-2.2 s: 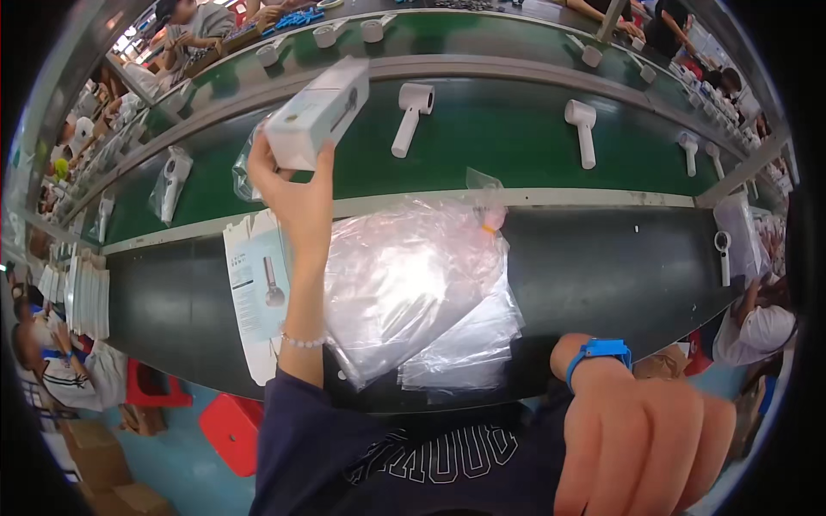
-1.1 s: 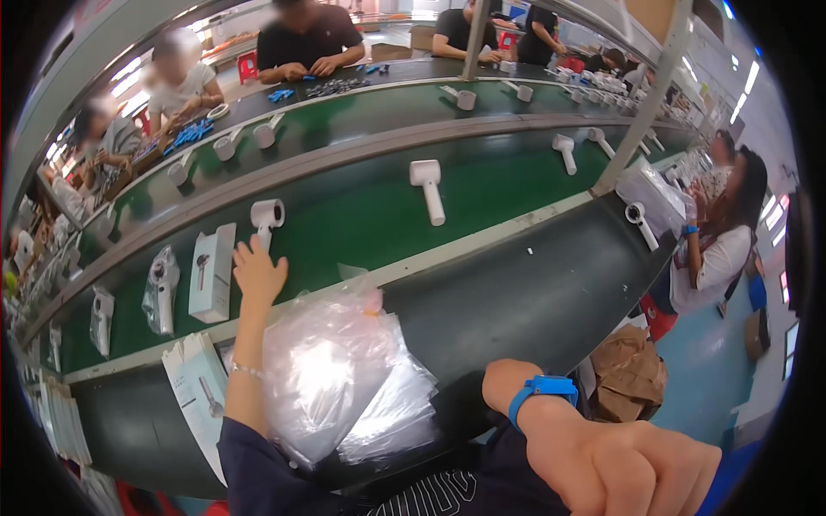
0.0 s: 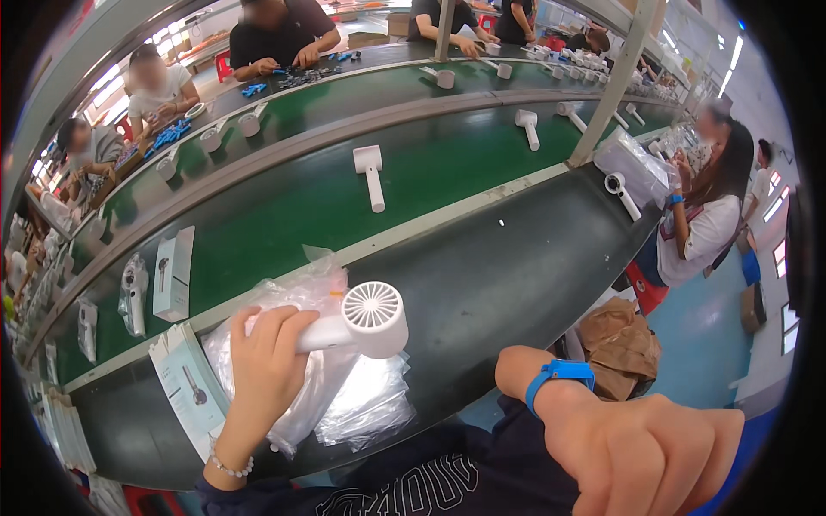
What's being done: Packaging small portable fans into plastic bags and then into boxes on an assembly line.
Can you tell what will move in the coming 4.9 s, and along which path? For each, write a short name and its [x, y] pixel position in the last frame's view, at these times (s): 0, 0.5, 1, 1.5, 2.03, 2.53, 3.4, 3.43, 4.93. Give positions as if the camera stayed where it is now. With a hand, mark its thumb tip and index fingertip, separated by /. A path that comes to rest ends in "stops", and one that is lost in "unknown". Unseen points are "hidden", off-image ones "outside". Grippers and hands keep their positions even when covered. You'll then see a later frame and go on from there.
white handheld fan: [355, 325] [315, 353] [349, 343] [385, 321] [428, 350] [434, 293] [415, 300] [415, 301] [422, 351]
clear plastic bag: hidden hidden hidden hidden hidden [395, 357] [386, 357] [386, 357] [368, 345]
left hand: [297, 346]/[308, 316] [276, 384]/[277, 351] [297, 374]/[302, 342] [330, 363]/[339, 325] [385, 372]/[391, 348] [390, 392]/[383, 371] [373, 383]/[373, 375] [372, 383]/[372, 376] [404, 366]/[404, 334]
right hand: outside/[677, 494] outside/[627, 508] [483, 281]/[456, 275] [445, 315]/[455, 266] [436, 347]/[424, 330] [477, 295]/[449, 298] [436, 315]/[425, 306] [436, 315]/[425, 306] [438, 350]/[440, 323]

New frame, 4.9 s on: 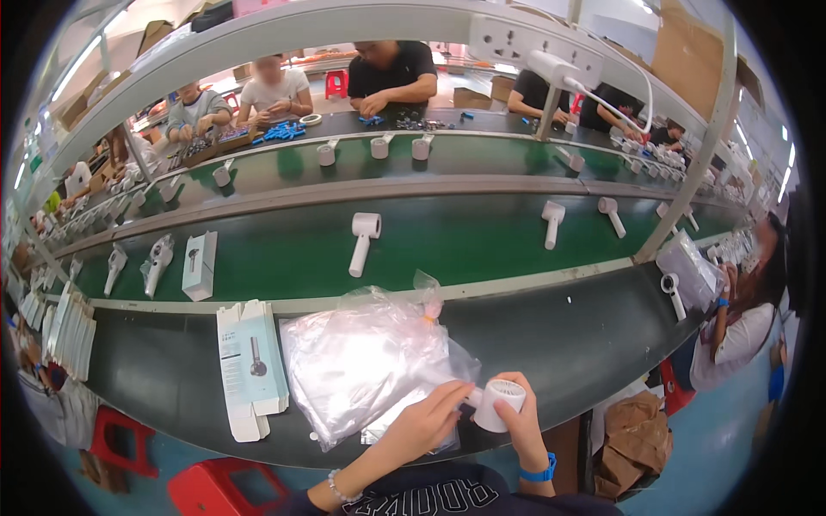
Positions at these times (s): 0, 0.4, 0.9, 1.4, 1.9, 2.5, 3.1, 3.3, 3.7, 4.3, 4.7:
white handheld fan: [483, 400] [475, 402] [445, 386] [445, 357] [322, 242] [283, 266] stops
white handheld fan: [363, 240] [363, 240] [363, 240] [363, 240] [363, 240] [256, 253] [146, 316] [366, 378] [495, 382] [518, 364] [476, 396]
clear plastic bag: [436, 384] [448, 376] [445, 379] [437, 357] [342, 245] [283, 267] stops
left hand: [454, 413]/[466, 384] [458, 430]/[474, 390] [435, 432]/[447, 392] [443, 437]/[448, 398] [426, 450]/[424, 426] [413, 443]/[416, 418] [396, 434]/[396, 416] [391, 428]/[390, 421] [404, 415]/[396, 413] [387, 425]/[388, 421] [399, 417]/[399, 398]
right hand: [489, 406]/[495, 382] [482, 425]/[489, 377] [433, 423]/[457, 373] [445, 381]/[455, 343] [398, 195]/[405, 200] [312, 240]/[326, 224] [336, 277]/[325, 232] [453, 357]/[461, 298] [516, 368]/[520, 357] [521, 360]/[532, 351] [509, 379]/[498, 355]

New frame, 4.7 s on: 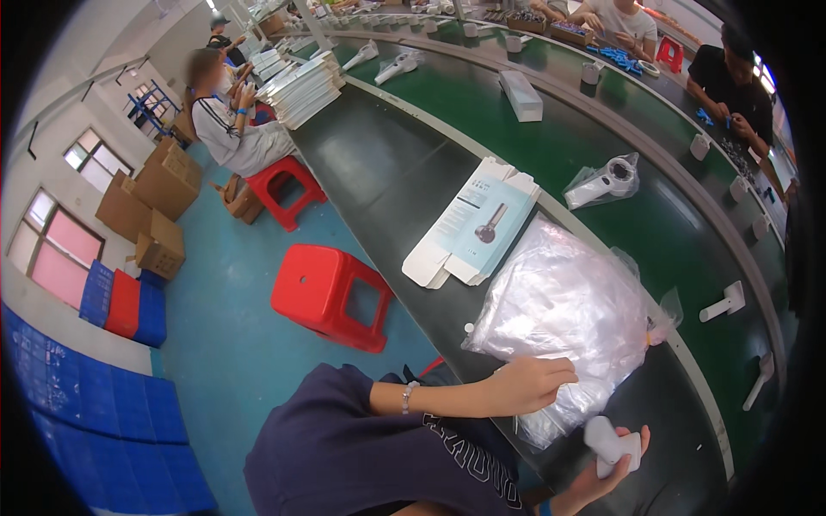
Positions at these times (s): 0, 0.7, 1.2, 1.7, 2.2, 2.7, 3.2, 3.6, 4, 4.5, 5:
white handheld fan: [613, 446] [617, 449] [604, 441] [594, 425] [577, 396] [705, 267] [648, 201] [629, 217] stops
white handheld fan: [725, 302] [725, 302] [725, 302] [725, 302] [725, 302] [725, 302] [725, 302] [668, 239] [647, 266] [657, 306] [625, 435]
clear plastic bag: [565, 397] [578, 403] [592, 403] [605, 400] [579, 390] [706, 255] [639, 194] [622, 215] stops
left hand: [553, 391]/[573, 380] [568, 430]/[602, 413] [565, 463]/[604, 451] [551, 438]/[599, 408] [532, 415]/[587, 378] [516, 410]/[544, 399] [513, 411]/[534, 404] [519, 400]/[541, 395] [529, 397]/[545, 394] [534, 396]/[543, 394] [538, 389]/[544, 386]
right hand: [632, 457]/[646, 429] [627, 456]/[656, 451] [604, 461]/[623, 444] [567, 448]/[616, 419] [545, 415]/[606, 380] [702, 281]/[713, 264] [672, 205]/[677, 208] [685, 231]/[707, 225] [657, 245]/[673, 206] [625, 301]/[652, 271] [616, 440]/[653, 433]

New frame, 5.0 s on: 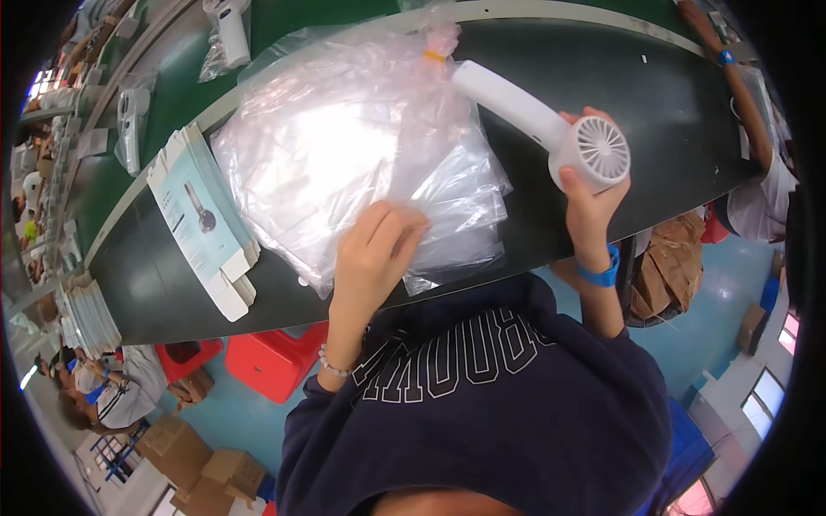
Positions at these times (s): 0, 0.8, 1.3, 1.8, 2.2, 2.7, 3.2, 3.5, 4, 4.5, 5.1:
white handheld fan: [558, 133] [557, 131] [572, 209] [525, 206] [527, 215] [474, 167] [487, 194] [537, 51] outside outside outside
clear plastic bag: [449, 200] [449, 192] [448, 188] [448, 199] [472, 181] [478, 163] [488, 202] [541, 46] outside outside outside
clear plastic bag: hidden hidden hidden hidden hidden hidden hidden hidden [451, 202] [451, 202] [425, 208]
left hand: [416, 227]/[413, 222] [409, 237]/[418, 226] [402, 224]/[417, 196] [440, 242]/[450, 185] [502, 283]/[510, 199] [480, 280]/[491, 200] [478, 299]/[484, 201] [439, 251]/[449, 210] [435, 264]/[441, 226] [415, 236]/[415, 197] [394, 208]/[393, 190]
right hand: [552, 169]/[585, 110] [564, 150]/[585, 123] [631, 221]/[569, 147] [571, 205]/[539, 165] [575, 250]/[561, 155] [491, 222]/[500, 173] [477, 225]/[489, 169] [540, 23]/outside outside outside outside

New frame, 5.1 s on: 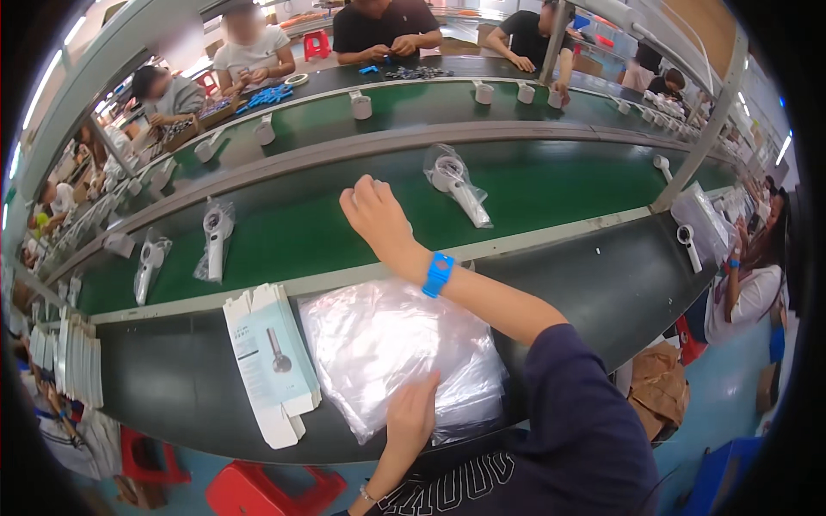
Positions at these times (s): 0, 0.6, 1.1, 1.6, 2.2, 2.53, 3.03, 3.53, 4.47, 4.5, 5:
white handheld fan: [368, 196] [435, 259] [495, 365] [494, 400] [487, 400] [483, 397] [487, 397] [488, 393] [492, 385] [494, 385] [534, 356]
clear plastic bag: [465, 384] [463, 385] [456, 400] [460, 403] [459, 389] [446, 393] [445, 404] [448, 408] stops
left hand: [432, 392]/[436, 376] [425, 396]/[422, 403] [424, 394]/[427, 382] [451, 417]/[449, 400] [430, 405]/[442, 383] [421, 406]/[424, 382] [416, 400]/[418, 389] [419, 405]/[424, 387] [405, 417]/[403, 417] [406, 418]/[404, 418] [405, 428]/[409, 419]
right hand: [371, 207]/[356, 188] [435, 285]/[430, 252] [497, 385]/[520, 339] [500, 417]/[520, 371] [489, 421]/[510, 373] [494, 409]/[505, 362] [505, 409]/[511, 359] [502, 405]/[510, 358] [505, 399]/[519, 352] [507, 399]/[520, 352] [545, 378]/[563, 328]

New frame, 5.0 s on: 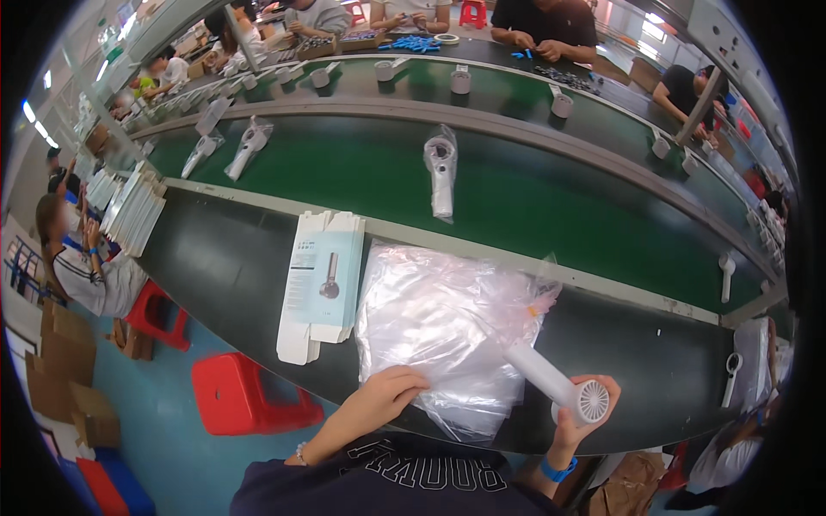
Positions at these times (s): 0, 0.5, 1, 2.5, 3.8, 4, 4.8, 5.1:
white handheld fan: [564, 386] [528, 413] [510, 411] [554, 404] [556, 394] [557, 395] [584, 399] [611, 340]
clear plastic bag: [465, 393] [486, 389] [487, 389] [555, 385] [549, 393] [551, 392] [581, 399] [609, 338]
left hand: [420, 393]/[429, 387] [447, 381]/[459, 367] [441, 397]/[467, 371] [528, 454]/[559, 420] [522, 430]/[549, 394] [526, 432]/[553, 395] [491, 431]/[520, 404] [446, 410]/[464, 399]
right hand: [563, 410]/[598, 374] [523, 434]/[558, 393] [501, 433]/[536, 397] [528, 440]/[572, 403] [539, 412]/[574, 381] [542, 415]/[573, 389] [562, 407]/[607, 385] [639, 330]/[640, 310]

